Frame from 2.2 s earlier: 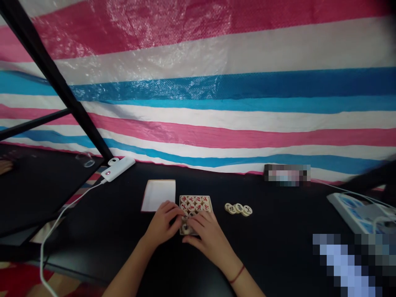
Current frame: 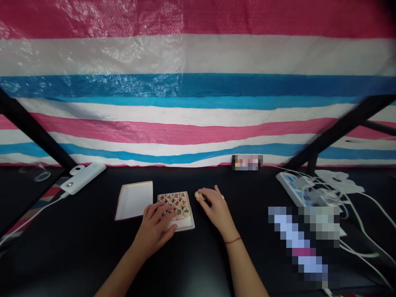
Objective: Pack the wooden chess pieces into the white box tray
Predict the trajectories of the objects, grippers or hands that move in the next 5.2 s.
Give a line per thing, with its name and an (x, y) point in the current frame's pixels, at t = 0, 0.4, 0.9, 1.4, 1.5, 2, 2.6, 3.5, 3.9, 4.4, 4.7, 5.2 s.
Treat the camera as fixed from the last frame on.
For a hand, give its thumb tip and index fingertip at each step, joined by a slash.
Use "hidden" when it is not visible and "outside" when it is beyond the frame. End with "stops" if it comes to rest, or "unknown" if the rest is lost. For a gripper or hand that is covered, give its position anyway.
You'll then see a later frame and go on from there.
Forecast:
pair of round wooden chess pieces: (199, 196) (176, 214) (171, 224) stops
pair of round wooden chess pieces: (212, 198) (212, 198) (212, 198) (212, 198) (212, 198) (212, 198) (212, 198) (182, 220) (185, 219) (178, 222) stops
left hand: (172, 222)/(178, 213) (171, 219)/(175, 208) (170, 227)/(174, 223) (171, 229)/(172, 226) (168, 225)/(171, 221) (167, 227)/(172, 218) (173, 228)/(178, 219) (172, 230)/(176, 218) (174, 232)/(180, 220) (169, 226)/(173, 221) (169, 226)/(174, 222) (173, 228)/(178, 221)
right hand: (198, 199)/(195, 194) (173, 219)/(172, 211) (183, 207)/(182, 200) (181, 215)/(177, 211) (180, 221)/(172, 216) (176, 226)/(174, 230) (209, 200)/(206, 193) (179, 227)/(176, 220) (182, 225)/(179, 218) (181, 228)/(180, 223) (182, 222)/(181, 223) (215, 202)/(213, 194)

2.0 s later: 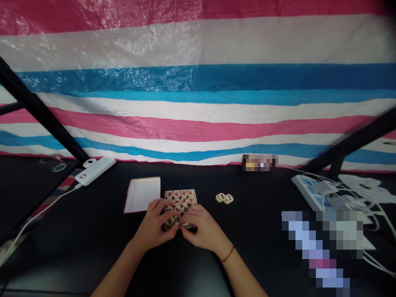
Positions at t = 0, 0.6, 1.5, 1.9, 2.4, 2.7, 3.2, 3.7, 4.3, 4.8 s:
pair of round wooden chess pieces: (220, 198) (220, 198) (191, 219) (194, 218) (187, 220) stops
pair of round wooden chess pieces: (228, 199) (228, 199) (228, 199) (228, 199) (228, 199) (228, 199) (226, 200) (201, 214) (200, 218) (194, 219)
left hand: (174, 223)/(179, 215) (180, 224)/(185, 216) (179, 226)/(183, 215) (181, 229)/(187, 217) (176, 222)/(180, 218) (177, 222)/(181, 219) (180, 224)/(186, 218) (187, 225)/(191, 219) (193, 231)/(195, 222) (186, 226)/(190, 214)
right hand: (184, 224)/(181, 227) (217, 200)/(214, 192) (186, 225)/(184, 218) (189, 223)/(186, 215) (188, 225)/(187, 220) (190, 220)/(188, 221) (223, 201)/(221, 193) (201, 220)/(197, 210) (200, 224)/(193, 217) (198, 226)/(196, 227)

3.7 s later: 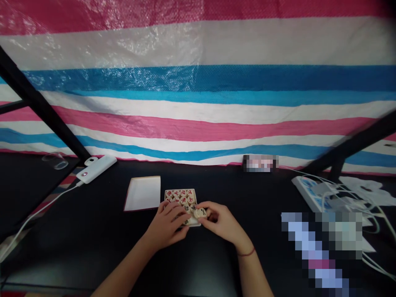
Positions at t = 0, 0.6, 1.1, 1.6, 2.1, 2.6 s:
yellow box lid with white inside: (143, 193) (143, 193) (143, 193) (143, 193) (138, 190) (179, 185)
white box tray of chess pieces: (182, 208) (182, 208) (182, 208) (182, 199) (182, 201) (181, 207)
pair of round wooden chess pieces: (200, 213) (200, 217) (194, 218) (197, 210) (194, 209) hidden
left hand: (186, 224)/(190, 218) (192, 230)/(195, 221) (186, 225)/(189, 213) (184, 213)/(188, 200) (156, 198)/(156, 193) (161, 190)/(161, 180)
right hand: (200, 219)/(196, 210) (199, 223)/(192, 216) (197, 225)/(195, 226) (199, 216)/(196, 215) (202, 207)/(199, 208) (191, 198)/(196, 183)

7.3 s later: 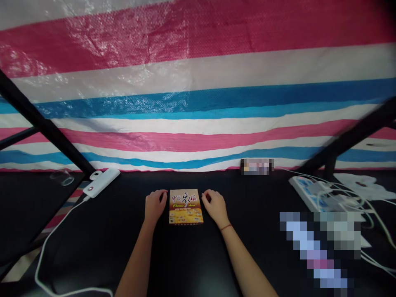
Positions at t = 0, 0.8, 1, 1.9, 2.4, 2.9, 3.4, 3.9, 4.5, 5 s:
yellow box lid with white inside: (186, 206) (186, 206) (186, 206) (185, 206) (151, 204) (133, 203) (149, 206) (145, 204) stops
left hand: (165, 193)/(167, 193) (164, 193)/(168, 193) (165, 193)/(168, 193) (172, 198)/(173, 197) (145, 191)/(146, 185) unknown
right hand: (204, 194)/(204, 200) (204, 194)/(204, 200) (204, 194)/(204, 200) (201, 198)/(197, 200) (158, 192)/(155, 189) (128, 199)/(126, 194) (164, 195)/(160, 195) (201, 195)/(197, 192) (200, 196)/(197, 191) (198, 193)/(193, 187)

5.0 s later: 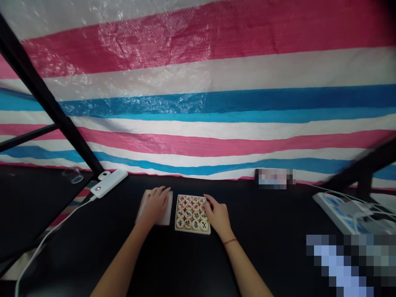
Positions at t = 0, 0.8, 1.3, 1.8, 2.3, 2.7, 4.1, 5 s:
red-marked wooden chess piece: hidden hidden hidden hidden (197, 200) (221, 195) stops
left hand: (166, 196)/(170, 189) (164, 197)/(169, 190) (176, 202)/(178, 200) (179, 203)/(178, 203) (195, 201)/(195, 199) (176, 199)/(177, 201) (179, 203)/(180, 205) (184, 199)/(187, 198)
right hand: (208, 202)/(203, 196) (206, 202)/(200, 194) (205, 205)/(199, 200) (205, 206)/(199, 200) (198, 207)/(194, 197) (222, 196)/(220, 194) (208, 201)/(204, 199) (226, 194)/(226, 189)

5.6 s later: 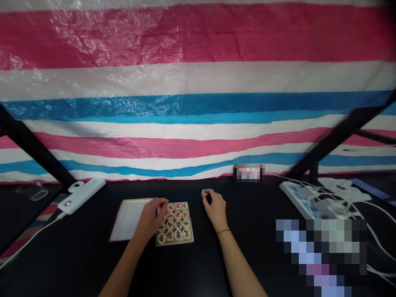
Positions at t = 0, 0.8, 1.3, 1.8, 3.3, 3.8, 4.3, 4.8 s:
left hand: (166, 204)/(169, 203) (165, 204)/(169, 204) (165, 205)/(168, 205) (165, 205)/(169, 206) (168, 206)/(166, 210) (171, 205)/(170, 203) (169, 204)/(169, 198) (173, 209)/(174, 200)
right hand: (205, 195)/(203, 193) (203, 193)/(204, 189) (203, 192)/(205, 187) (202, 189)/(205, 190) (186, 203)/(187, 202) (184, 207)/(184, 197) (212, 192)/(212, 186) (208, 193)/(208, 190)

